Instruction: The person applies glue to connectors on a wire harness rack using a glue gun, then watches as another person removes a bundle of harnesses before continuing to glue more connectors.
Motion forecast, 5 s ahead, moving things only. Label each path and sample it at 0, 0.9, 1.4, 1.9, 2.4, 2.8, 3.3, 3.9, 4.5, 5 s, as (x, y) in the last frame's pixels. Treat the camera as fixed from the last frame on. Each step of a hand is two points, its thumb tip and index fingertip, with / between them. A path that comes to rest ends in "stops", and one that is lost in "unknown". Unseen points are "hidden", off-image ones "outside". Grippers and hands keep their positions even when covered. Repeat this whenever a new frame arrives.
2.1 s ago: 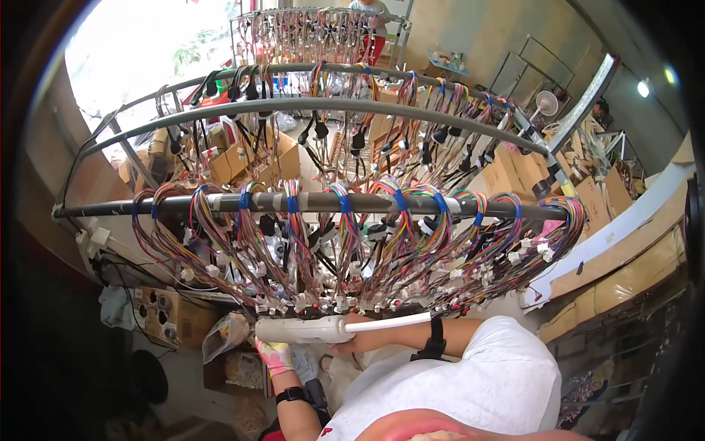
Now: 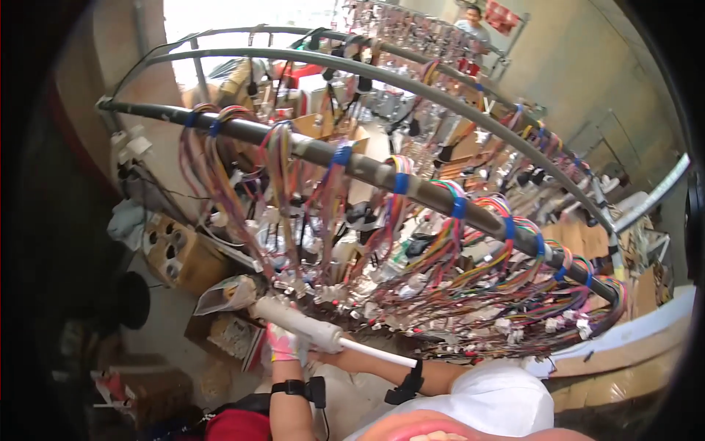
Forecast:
white hot glue gun: (305, 327) (300, 336) (303, 333) (302, 334) (296, 339) (298, 338) (296, 338) (294, 340) (292, 338) (288, 341)
multicolored wire harness bundle with white connectors: (231, 220) (222, 224) (223, 216) (223, 218) (217, 219) (219, 219) (219, 219) (219, 221) (216, 219) (210, 222)
left hand: (267, 312)/(270, 300) (262, 321)/(268, 307) (269, 321)/(273, 308) (276, 318)/(274, 306) (265, 321)/(268, 308) (269, 323)/(271, 310) (270, 324)/(272, 310) (268, 323)/(271, 310) (266, 322)/(270, 310) (270, 327)/(272, 312)
right hand: (315, 359)/(308, 337) (312, 366)/(306, 346) (315, 363)/(307, 339) (314, 365)/(306, 337) (311, 370)/(302, 347) (311, 369)/(304, 348) (310, 368)/(301, 343) (310, 369)/(302, 346) (308, 368)/(299, 343) (304, 371)/(294, 347)

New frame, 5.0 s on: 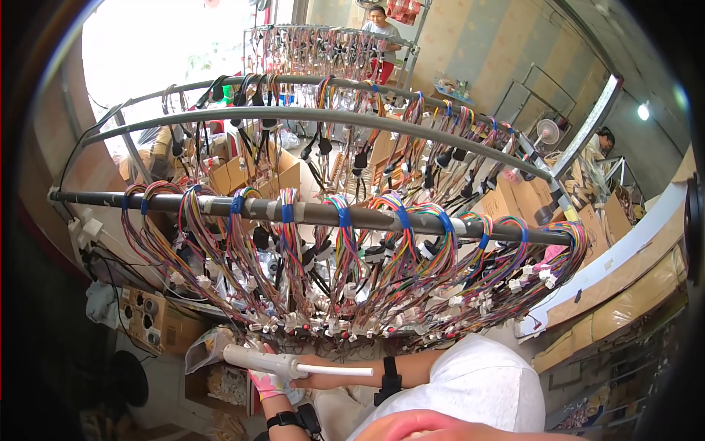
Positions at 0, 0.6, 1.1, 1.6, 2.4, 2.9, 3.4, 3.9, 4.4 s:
left hand: (257, 357)/(257, 343) (268, 351)/(264, 340) (267, 356)/(261, 346) (278, 351)/(268, 341) (279, 352)/(266, 339) (272, 356)/(264, 345) stops

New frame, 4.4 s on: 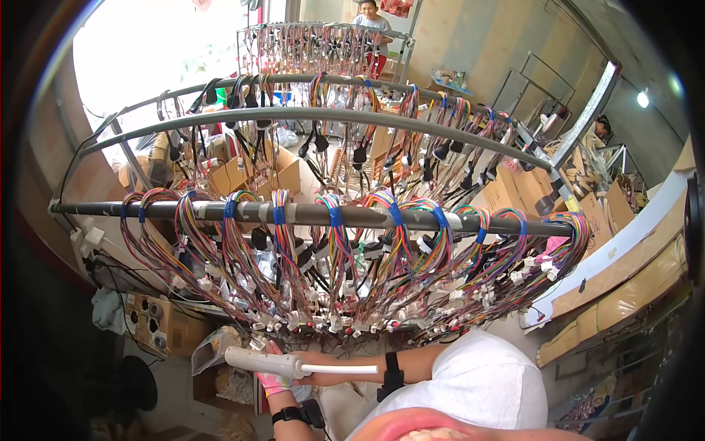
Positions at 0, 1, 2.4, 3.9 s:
multicolored wire harness bundle with white connectors: (183, 279) (172, 289) (176, 282) (179, 283)

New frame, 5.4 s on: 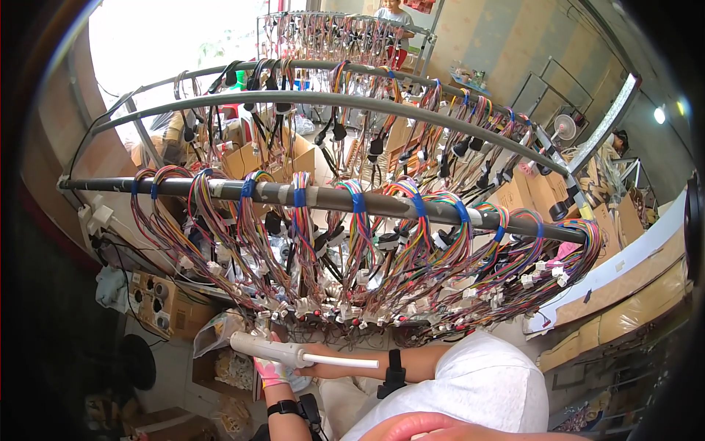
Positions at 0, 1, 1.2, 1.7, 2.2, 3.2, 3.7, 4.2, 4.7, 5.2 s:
white hot glue gun: (275, 352) (276, 352) (278, 351) (276, 354) (275, 355) (276, 354) (277, 352) (287, 349) (303, 335) (300, 339)
multicolored wire harness bundle with white connectors: (189, 260) (189, 260) (191, 258) (188, 261) (188, 262) (191, 259) (199, 256) (200, 254) (231, 270) (234, 281)
left hand: (270, 338)/(262, 330) (264, 343)/(262, 332) (264, 342)/(262, 332) (259, 347)/(259, 335) (262, 347)/(260, 334) (272, 341)/(265, 332) (252, 344)/(255, 335) (251, 349)/(256, 337) (247, 343)/(245, 331) (246, 340)/(248, 327)
right hand: (296, 375)/(284, 353) (296, 375)/(286, 356) (297, 375)/(288, 357) (296, 376)/(286, 359) (298, 377)/(286, 356) (299, 376)/(283, 354) (296, 375)/(285, 356) (302, 372)/(293, 351) (316, 362)/(298, 342) (309, 363)/(296, 345)

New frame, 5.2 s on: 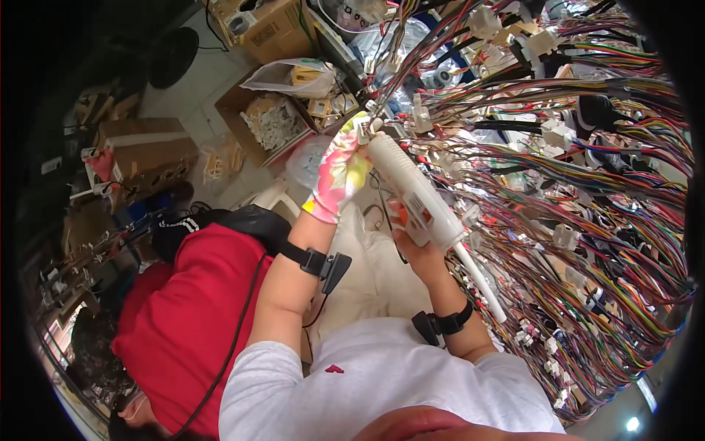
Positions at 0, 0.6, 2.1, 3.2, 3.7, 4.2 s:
right hand: (396, 233)/(407, 200) (399, 228)/(404, 206) (402, 231)/(405, 214) stops

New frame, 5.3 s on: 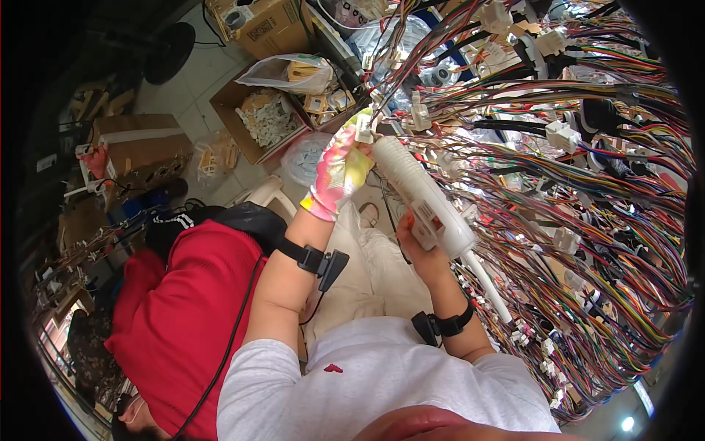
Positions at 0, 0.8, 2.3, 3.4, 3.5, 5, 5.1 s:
white hot glue gun: (426, 202) (424, 202) (431, 203) (431, 200) (431, 200) (486, 252) (502, 258)
multicolored wire harness bundle with white connectors: (419, 53) (423, 52) (433, 56) (424, 58) (424, 57) hidden hidden
left hand: (350, 128)/(371, 116) (350, 122)/(373, 115) (353, 122)/(381, 118) (350, 123)/(378, 116) (349, 124)/(378, 116) (277, 174)/(286, 165) (269, 165)/(281, 161)
right hand: (402, 233)/(404, 217) (403, 235)/(402, 216) (404, 234)/(406, 220) (406, 232)/(410, 216) (405, 232)/(409, 216) (460, 307)/(479, 263) (470, 309)/(489, 269)

